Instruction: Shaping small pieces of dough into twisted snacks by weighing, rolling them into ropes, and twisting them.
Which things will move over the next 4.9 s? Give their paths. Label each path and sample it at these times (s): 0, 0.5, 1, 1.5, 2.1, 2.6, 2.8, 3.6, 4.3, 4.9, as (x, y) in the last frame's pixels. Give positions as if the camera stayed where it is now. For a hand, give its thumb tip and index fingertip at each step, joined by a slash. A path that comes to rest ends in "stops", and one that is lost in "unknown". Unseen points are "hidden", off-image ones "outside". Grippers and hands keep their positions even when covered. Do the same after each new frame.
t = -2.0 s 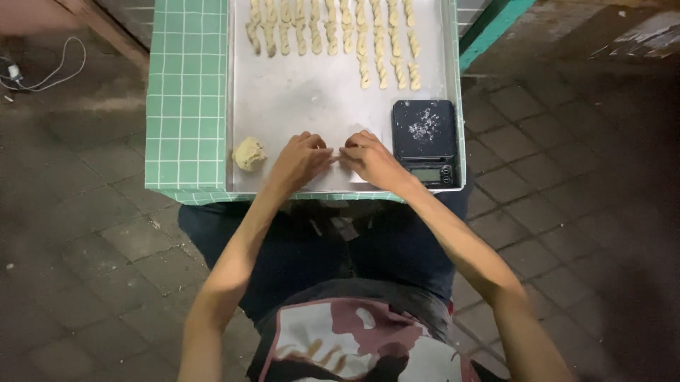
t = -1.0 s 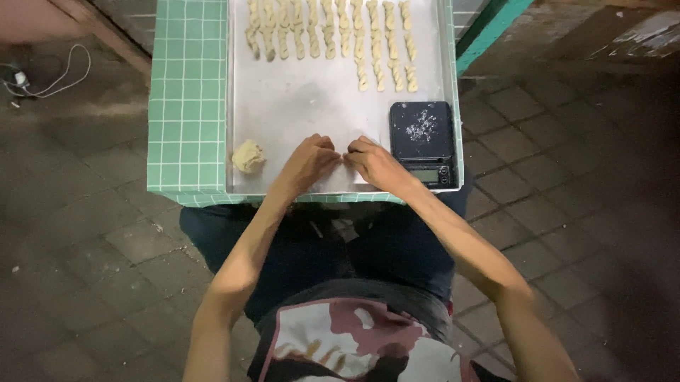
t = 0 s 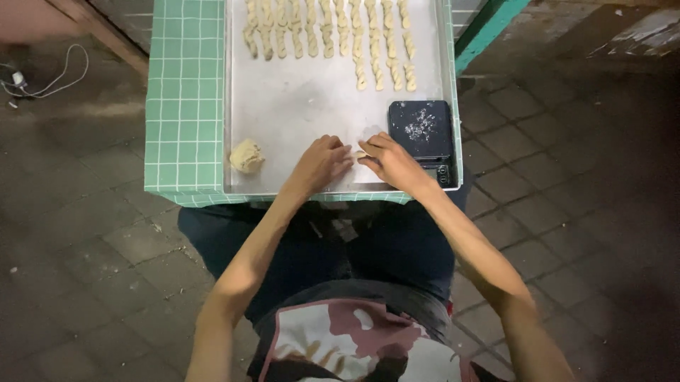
thin rope of dough: (353, 156) (359, 155) (356, 158) (354, 155) (350, 161) (342, 161) (338, 159) (324, 160) (320, 159) hidden
left hand: (350, 162)/(349, 158) (359, 160)/(357, 162) (355, 161)/(357, 159) (354, 159)/(354, 157) (345, 164)/(343, 161) (335, 161)/(334, 159) (336, 161)/(335, 161) (316, 162)/(319, 161) (311, 168)/(310, 159) (340, 189)/(338, 156)
right hand: (360, 161)/(359, 153) (362, 160)/(365, 164) (364, 161)/(362, 158) (359, 160)/(359, 161) (364, 162)/(362, 153) (348, 162)/(352, 165) (338, 162)/(342, 166) (324, 163)/(328, 165) (327, 165)/(326, 159) (328, 180)/(339, 154)

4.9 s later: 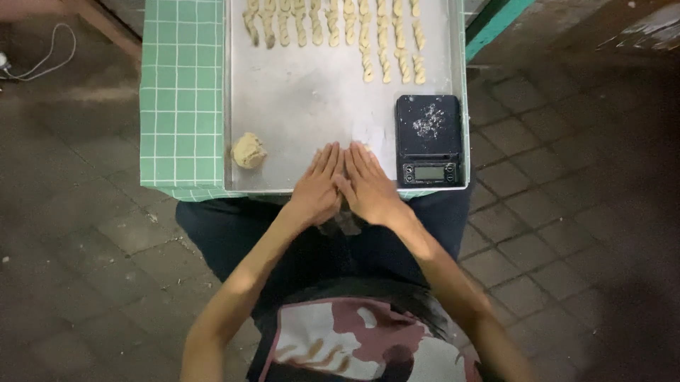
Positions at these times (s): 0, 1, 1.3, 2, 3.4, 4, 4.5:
left hand: (346, 188)/(344, 153) (344, 187)/(343, 150) (346, 206)/(347, 165) (347, 154)/(347, 113) (356, 176)/(351, 138) (353, 173)/(351, 131) (355, 168)/(354, 124)
right hand: (335, 180)/(346, 153) (335, 179)/(345, 151) (347, 195)/(352, 166) (338, 146)/(351, 113) (350, 171)/(352, 142) (354, 163)/(353, 134) (348, 160)/(355, 130)

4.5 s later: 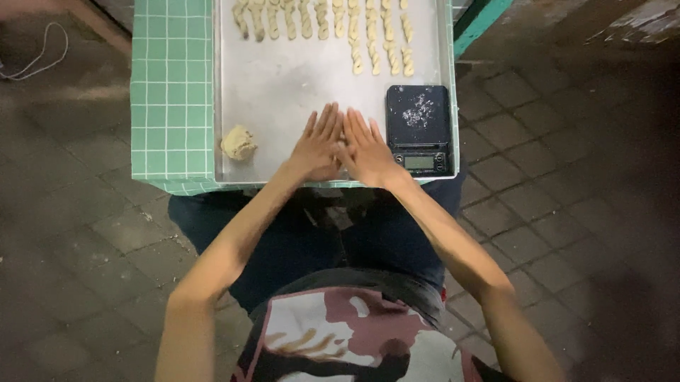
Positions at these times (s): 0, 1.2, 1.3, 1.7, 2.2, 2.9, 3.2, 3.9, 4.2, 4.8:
left hand: (345, 158)/(344, 114) (325, 146)/(324, 117) (326, 137)/(326, 106) (337, 118)/(326, 89) (342, 158)/(319, 126) (347, 111)/(326, 75) (349, 173)/(331, 137) (357, 108)/(331, 78) (358, 150)/(334, 115) (358, 171)/(339, 133)
right hand: (337, 148)/(344, 118) (328, 148)/(329, 122) (332, 141)/(330, 110) (329, 130)/(328, 91) (336, 166)/(338, 135) (326, 115)/(326, 79) (334, 175)/(332, 141) (333, 109)/(334, 76) (330, 152)/(332, 114) (339, 165)/(337, 137)

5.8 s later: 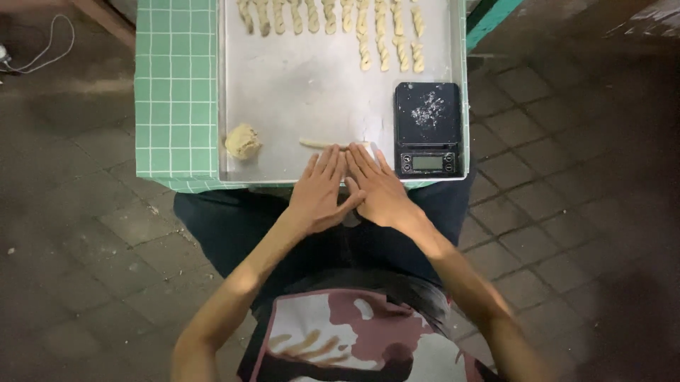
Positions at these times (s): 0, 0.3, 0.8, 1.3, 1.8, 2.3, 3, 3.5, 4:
thin rope of dough: (335, 145) (336, 126) (336, 123) (332, 147) hidden hidden (334, 123) (332, 136) (330, 149)
left hand: (366, 199)/(344, 156) (365, 157)/(345, 117) (369, 150)/(345, 111) (354, 190)/(329, 151) (350, 124)/(328, 93) (348, 167)/(327, 129) (357, 144)/(338, 113) (361, 151)/(337, 108) (369, 205)/(350, 159)
right hand: (348, 186)/(347, 155) (351, 156)/(341, 126) (344, 147)/(339, 118) (343, 189)/(341, 159) (327, 119)/(333, 89) (326, 159)/(331, 126) (343, 151)/(336, 118) (336, 146)/(335, 115) (348, 185)/(351, 156)

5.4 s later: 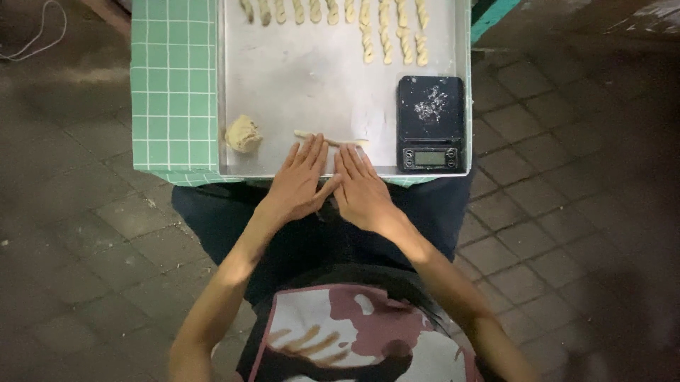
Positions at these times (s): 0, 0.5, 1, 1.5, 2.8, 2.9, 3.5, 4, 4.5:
thin rope of dough: (331, 141) (330, 140) (329, 139) (331, 136) (332, 137) (331, 130) (326, 108) (329, 142) (326, 118)
left hand: (345, 179)/(327, 146) (351, 102)/(326, 66) (345, 180)/(316, 140) (340, 178)/(317, 141) (358, 184)/(329, 146) (356, 172)/(324, 134) (332, 128)/(319, 84) (345, 190)/(320, 147) (356, 138)/(334, 100)
right hand: (335, 184)/(337, 155) (331, 92)/(339, 61) (339, 176)/(335, 141) (326, 178)/(321, 144) (343, 171)/(346, 141) (338, 161)/(343, 130) (323, 114)/(337, 77) (348, 184)/(354, 153) (335, 124)/(340, 94)

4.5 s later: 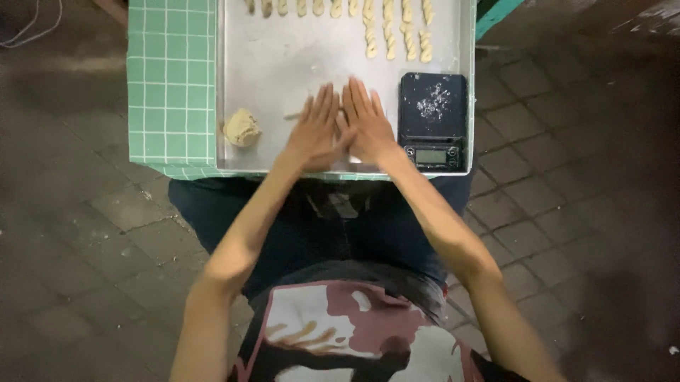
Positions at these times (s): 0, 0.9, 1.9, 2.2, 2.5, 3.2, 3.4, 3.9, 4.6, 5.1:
thin rope of dough: (328, 112) (330, 140) (324, 131) (328, 140) (328, 132) (320, 109) (324, 133) (327, 131) (326, 117) (327, 137)
left hand: (358, 134)/(337, 94) (350, 190)/(323, 152) (339, 169)/(313, 129) (342, 200)/(316, 154) (341, 182)/(318, 141) (331, 147)/(306, 99) (336, 178)/(308, 136) (353, 179)/(329, 136) (349, 150)/(326, 105) (373, 198)/(350, 151)
right hand: (338, 120)/(343, 88) (347, 180)/(345, 151) (325, 160)/(327, 125) (329, 184)/(330, 151) (315, 168)/(317, 135) (310, 132)/(306, 100) (331, 169)/(311, 142) (341, 159)/(344, 129) (332, 135)/(330, 98) (361, 168)/(361, 140)

